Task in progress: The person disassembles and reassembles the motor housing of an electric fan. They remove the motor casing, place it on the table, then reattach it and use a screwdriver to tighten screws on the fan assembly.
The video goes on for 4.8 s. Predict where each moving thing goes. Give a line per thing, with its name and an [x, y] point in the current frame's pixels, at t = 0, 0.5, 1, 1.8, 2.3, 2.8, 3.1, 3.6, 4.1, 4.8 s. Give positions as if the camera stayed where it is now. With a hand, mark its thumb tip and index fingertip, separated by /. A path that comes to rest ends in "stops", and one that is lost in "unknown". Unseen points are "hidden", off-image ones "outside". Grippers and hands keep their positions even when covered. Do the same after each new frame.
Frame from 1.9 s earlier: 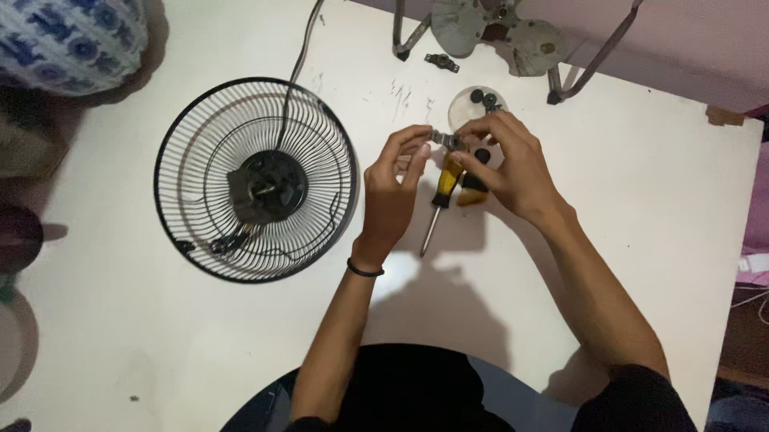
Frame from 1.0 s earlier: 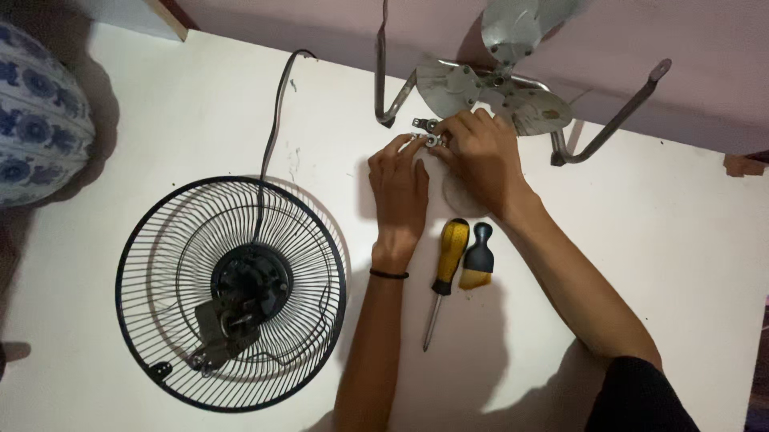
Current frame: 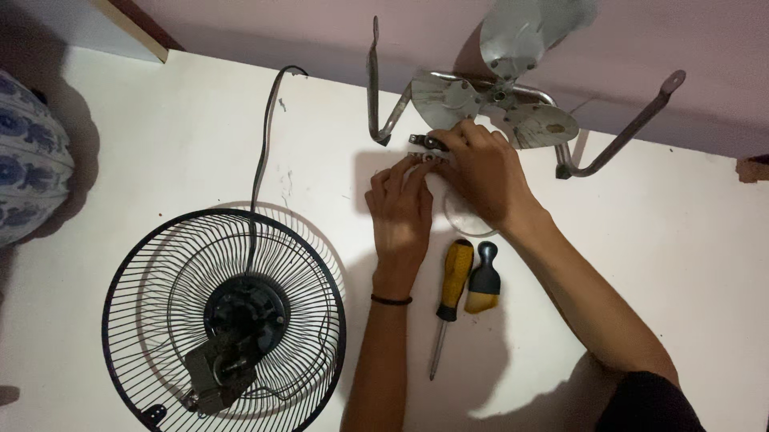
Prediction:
left hand: [424, 187]/[429, 162] [425, 186]/[428, 161] [424, 187]/[428, 162] [423, 185]/[427, 160] [428, 219]/[422, 188] [392, 344]/[374, 302] [298, 426]/[279, 390] [158, 410]/[162, 385] [171, 406]/[170, 377] [163, 426]/[160, 394]
right hand: [437, 169]/[436, 135] [435, 167]/[440, 138] [435, 166]/[441, 140] [440, 168]/[444, 145] [432, 208]/[434, 186] [389, 321]/[396, 291] [300, 386]/[300, 353] [229, 392]/[234, 358] [228, 395]/[236, 358] [228, 402]/[228, 368]

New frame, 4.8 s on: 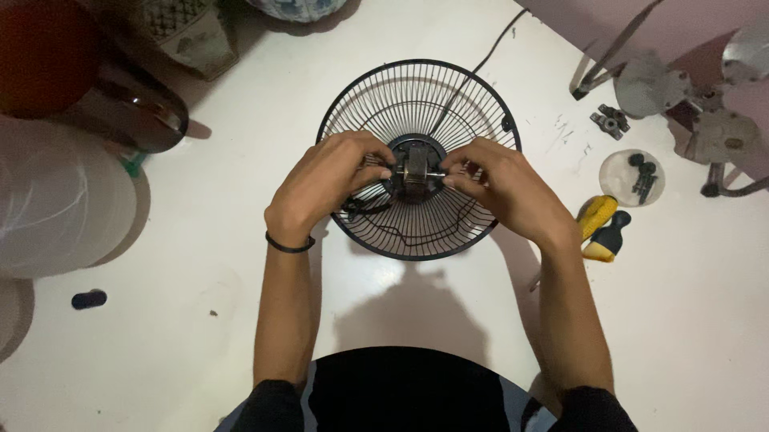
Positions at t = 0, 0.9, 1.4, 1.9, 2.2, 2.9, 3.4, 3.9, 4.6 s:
left hand: [389, 179]/[388, 160] [390, 183]/[391, 140] [415, 213]/[420, 141] stops
right hand: [442, 186]/[444, 167] [439, 182]/[444, 173] [439, 178]/[445, 173] [440, 180]/[447, 178] [439, 180]/[447, 178] [440, 183]/[449, 179] [442, 182]/[449, 182] [442, 180]/[449, 180] [444, 179]/[449, 173]

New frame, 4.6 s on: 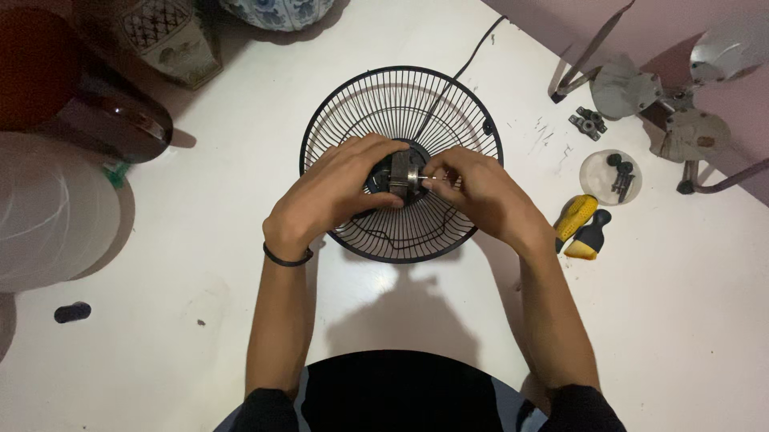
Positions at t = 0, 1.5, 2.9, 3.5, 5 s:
cylindrical metal rotor with shaft: [412, 178] [434, 176] [479, 215] [539, 230] [595, 148]
left hand: [398, 212]/[401, 150] [403, 215]/[406, 152] [469, 235]/[492, 200] [517, 252]/[555, 220] [575, 154]/[594, 135]
right hand: [428, 182]/[433, 177] [449, 174]/[457, 170] [507, 224]/[498, 240] [549, 239]/[540, 260] [646, 171]/[647, 165]

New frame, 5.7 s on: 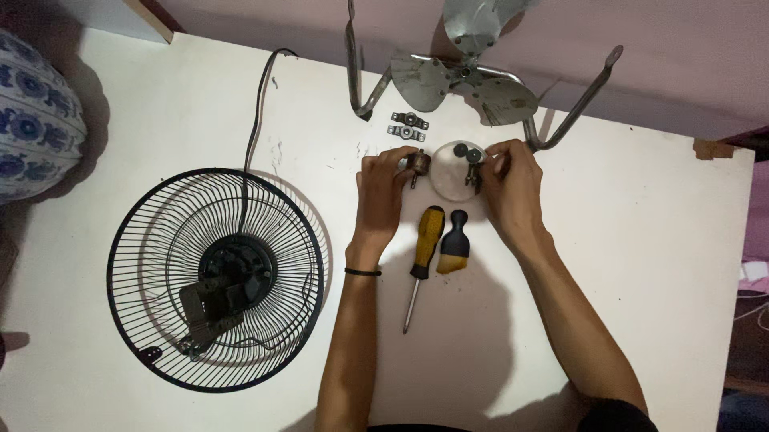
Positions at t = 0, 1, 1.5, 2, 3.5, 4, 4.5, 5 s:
dark motor stator block: [210, 307] [210, 307] [210, 307] [210, 307] [213, 307] [218, 301] [226, 299] [243, 304]
small round clear dish of screws: [459, 170] [458, 168] [459, 168] [459, 167] [419, 233] stops
left hand: [408, 173]/[415, 150] [410, 167]/[413, 144] [412, 169]/[412, 143] [405, 178]/[407, 155] [167, 378]/[142, 343] [191, 361]/[164, 318] [179, 362]/[181, 311] [176, 355]/[186, 317]
right hand: [488, 163]/[489, 158] [489, 161]/[491, 158] [487, 160]/[491, 153] [491, 163]/[496, 150] [215, 361]/[199, 286] [217, 357]/[196, 287] [229, 351]/[205, 290] [251, 355]/[225, 294]

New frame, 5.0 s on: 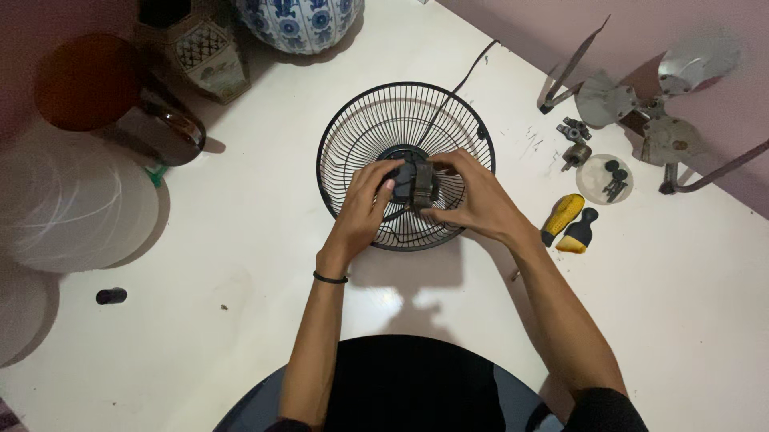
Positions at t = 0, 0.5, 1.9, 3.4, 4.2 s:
dark motor stator block: [422, 184] [443, 188] [452, 183] [445, 188] [444, 189]
left hand: [391, 181]/[400, 163] [398, 194]/[400, 172] [386, 192]/[383, 167] [391, 188]/[387, 176] [390, 189]/[388, 173]
right hand: [424, 217]/[432, 161] [444, 223]/[450, 170] [444, 211]/[466, 162] [441, 215]/[450, 164] [433, 214]/[451, 167]

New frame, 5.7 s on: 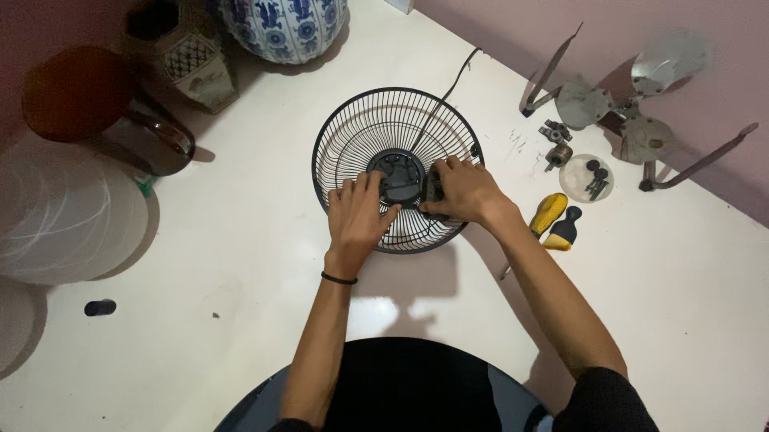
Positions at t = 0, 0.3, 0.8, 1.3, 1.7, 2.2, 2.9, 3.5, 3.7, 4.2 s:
left hand: [399, 207]/[379, 176] [399, 208]/[381, 176] [389, 185]/[397, 171] [394, 196]/[401, 185] [365, 200]/[370, 200] [357, 188]/[368, 175] [365, 179]/[371, 172] [373, 187]/[374, 181] [378, 186]/[373, 176] [419, 183]/[418, 171]
right hand: [422, 213]/[440, 168] [422, 214]/[439, 168] [423, 215]/[439, 172] [424, 215]/[440, 174] [424, 215]/[440, 169] [423, 217]/[440, 166] [422, 218]/[442, 171] [421, 220]/[442, 170] [418, 206]/[442, 173] [453, 183]/[455, 179]

